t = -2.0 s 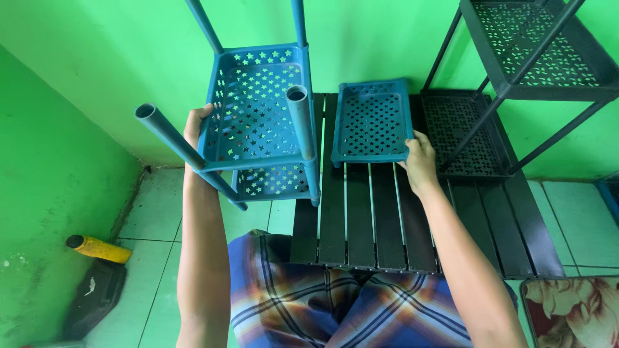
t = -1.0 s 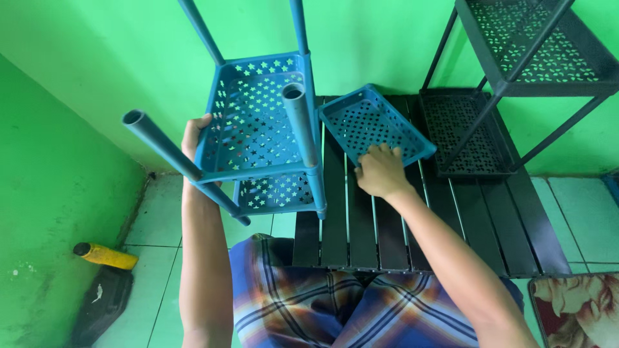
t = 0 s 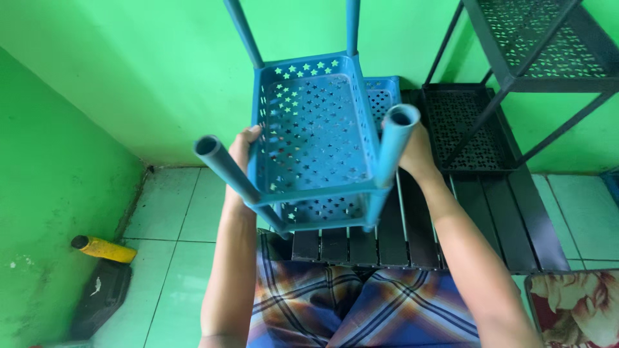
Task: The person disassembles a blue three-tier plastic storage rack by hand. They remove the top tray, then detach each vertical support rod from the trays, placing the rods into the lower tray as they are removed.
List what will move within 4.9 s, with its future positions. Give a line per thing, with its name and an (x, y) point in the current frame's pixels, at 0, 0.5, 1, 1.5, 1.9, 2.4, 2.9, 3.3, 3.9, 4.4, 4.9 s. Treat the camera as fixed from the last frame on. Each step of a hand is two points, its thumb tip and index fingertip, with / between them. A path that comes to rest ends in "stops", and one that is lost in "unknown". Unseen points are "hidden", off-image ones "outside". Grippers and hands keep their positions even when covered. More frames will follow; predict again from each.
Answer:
blue plastic tiered rack: (311, 150) (364, 166) (330, 158) (321, 135) (310, 119) (307, 111) stops
blue support rod: (227, 170) (422, 170) (438, 139) (433, 113) (424, 101) (415, 100) (413, 109) (416, 118) (404, 126) (407, 128) (412, 126)
blue support rod: (394, 145) (521, 131) (464, 160) (429, 162) (414, 156) (408, 153) (401, 155) (398, 161) (396, 165) stops
blue support rod: (244, 31) (287, 35) (315, 32) (345, 28) (338, 18) (351, 16) (359, 15) (363, 17) (363, 20) (374, 18) (373, 21)
blue support rod: (353, 26) (383, 32) (370, 71) (367, 84) (361, 77) (364, 77) (363, 75) (366, 76) (366, 78) (370, 79) (372, 81)
left hand: (254, 128)/(269, 126) (335, 143)/(318, 138) (353, 144)/(318, 120) (238, 115)/(245, 103) (329, 226)/(317, 227) (382, 142)/(371, 92) (378, 132)/(373, 105) (378, 138)/(372, 112) (374, 141)/(370, 113) (374, 144)/(369, 118) (372, 144)/(368, 118)
right hand: (381, 137)/(384, 125) (543, 143)/(477, 123) (467, 173)/(430, 183) (422, 163)/(397, 173) (406, 154)/(382, 164) (397, 156)/(375, 145) (388, 155)/(380, 151) (461, 143)/(459, 143) (404, 96)/(432, 133) (408, 95)/(427, 130) (422, 91)/(433, 137)

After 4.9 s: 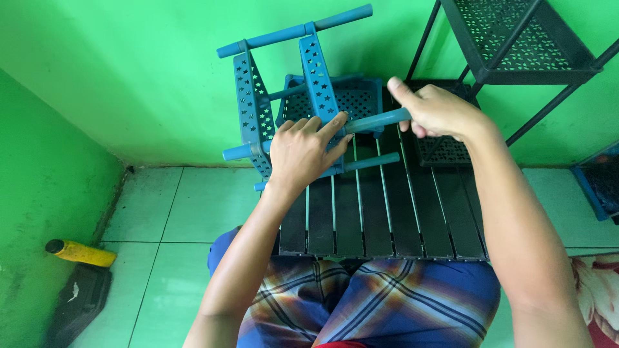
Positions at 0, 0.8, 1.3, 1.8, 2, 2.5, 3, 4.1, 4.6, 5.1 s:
blue support rod: (385, 119) (377, 126) (376, 122) (379, 121) (385, 122) (389, 118) (382, 122) (415, 112) (419, 91) (359, 84)
blue support rod: (343, 18) (345, 15) (343, 17) (345, 16) (346, 17) (346, 16) (346, 16) (351, 14) (349, 14) (345, 4)
blue support rod: (346, 78) (347, 76) (347, 75) (347, 76) (349, 76) (350, 75) (348, 75) (352, 73) (350, 72) (347, 62)
left hand: (348, 137)/(343, 112) (350, 142)/(328, 105) (345, 143)/(329, 109) (342, 144)/(329, 110) (344, 144)/(331, 110) (343, 145)/(331, 111) (343, 145)/(331, 110) (341, 145)/(330, 111) (341, 146)/(328, 112) (345, 142)/(325, 111)
right hand: (393, 87)/(406, 131) (392, 110)/(394, 121) (396, 102)/(400, 118) (396, 110)/(394, 116) (394, 103)/(393, 119) (397, 107)/(397, 115) (398, 108)/(394, 123) (393, 107)/(387, 122) (428, 88)/(421, 101) (362, 105)/(372, 100)

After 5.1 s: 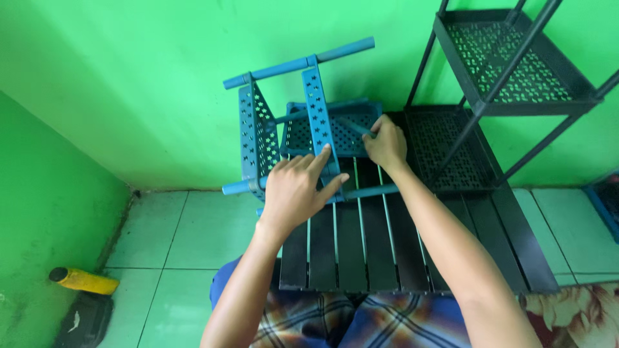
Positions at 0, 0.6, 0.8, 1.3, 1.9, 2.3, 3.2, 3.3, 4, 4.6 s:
blue plastic tiered rack: (288, 133) (287, 135) (288, 139) (290, 140) (287, 136) (270, 127) (259, 144) (277, 152) (292, 162) (269, 162)
blue support rod: (371, 191) (364, 191) (363, 195) (368, 196) (372, 193) (373, 173) (126, 82) (166, 84) (251, 83) (327, 76)
blue support rod: (345, 50) (346, 46) (348, 54) (349, 54) (342, 47) (340, 69) (284, 35) (313, 43) (341, 82) (337, 105)
blue support rod: (348, 102) (348, 99) (350, 105) (352, 105) (348, 100) (351, 84) (359, 49) (382, 57) (400, 108) (387, 153)
left hand: (346, 178)/(327, 147) (346, 176)/(324, 147) (343, 174)/(323, 149) (346, 171)/(327, 149) (338, 169)/(321, 149) (303, 157)/(280, 139) (129, 98)/(147, 107) (169, 107)/(187, 117) (253, 179)/(236, 113) (282, 154)/(283, 112)
right hand: (365, 136)/(375, 131) (358, 158)/(366, 154) (370, 179)/(377, 185) (378, 177)/(378, 184) (377, 175)/(381, 191) (382, 154)/(383, 168) (347, 122)/(349, 107) (357, 128)/(351, 130) (373, 156)/(358, 157) (353, 183)/(332, 182)

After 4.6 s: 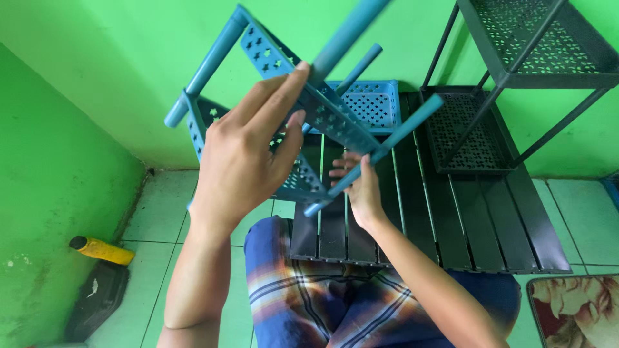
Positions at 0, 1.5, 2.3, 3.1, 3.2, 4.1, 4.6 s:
blue plastic tiered rack: (282, 130) (319, 126) (312, 127) (309, 124) stops
blue support rod: (350, 34) (446, 97) (432, 95) (441, 99) (439, 107) (436, 107) (435, 103)
blue support rod: (359, 69) hidden (402, 118) (397, 131) stops
blue support rod: (411, 124) (413, 188) (407, 191) (396, 193) stops
left hand: (300, 117)/(304, 66) (366, 128)/(367, 98) (362, 126)/(350, 99) (366, 130)/(355, 104) stops
right hand: (368, 158)/(345, 156) (463, 71)/(456, 88) (437, 63)/(454, 99) (446, 92)/(446, 110) (449, 88)/(442, 113) (453, 85)/(442, 113) (456, 93)/(447, 107)

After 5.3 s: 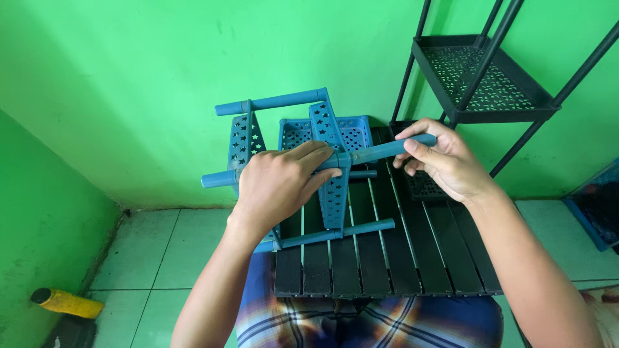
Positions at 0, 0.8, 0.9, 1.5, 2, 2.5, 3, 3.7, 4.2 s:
blue plastic tiered rack: (288, 172) (289, 171) (289, 170) (287, 171) (286, 164) (280, 165) (264, 172) (268, 166) (257, 175)
blue support rod: (393, 149) (392, 152) (392, 150) (392, 184) (351, 147) (344, 148) (333, 151) hidden hidden
blue support rod: (363, 174) (363, 174) (364, 173) hidden hidden (356, 161) (353, 174) stops
blue support rod: (368, 227) (368, 227) (369, 226) (368, 227) (361, 222) (354, 219) (372, 192) (380, 161) (320, 162)
left hand: (338, 174)/(326, 153) (339, 173)/(327, 152) (338, 173)/(328, 152) (339, 175)/(328, 151) (335, 173)/(322, 154) (326, 178)/(312, 159) (253, 157)/(236, 142) (192, 161)/(187, 156) (156, 180)/(171, 178)
right hand: (412, 140)/(403, 147) (410, 140)/(398, 146) (413, 144)/(401, 144) (394, 160)/(389, 186) (345, 152)/(353, 146) (349, 160)/(350, 155) (353, 230)/(352, 216) (357, 189)/(358, 170) (360, 183)/(359, 172)

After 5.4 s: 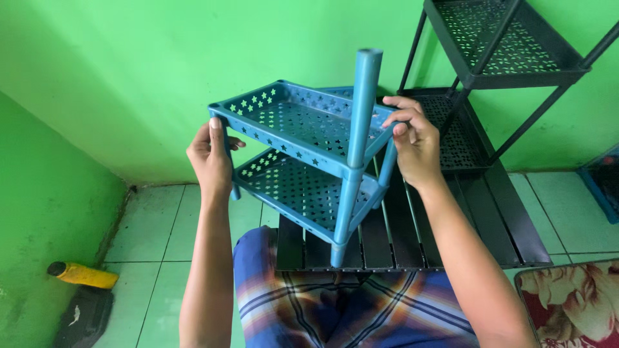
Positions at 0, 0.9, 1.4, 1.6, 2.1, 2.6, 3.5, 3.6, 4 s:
blue support rod: (363, 108) (371, 89) (382, 92) (378, 91) (379, 91) (377, 90) (378, 90) (376, 91) (372, 91)
left hand: (215, 120)/(231, 122) (359, 155)/(346, 129) (359, 171)/(347, 130) stops
right hand: (398, 127)/(387, 124) (399, 123)/(390, 113) (380, 45)/(378, 77) (373, 56)/(374, 85) (380, 72)/(370, 81) (372, 82)/(371, 69) (363, 100)/(361, 84) (368, 103)/(365, 81) (373, 105)/(361, 92)

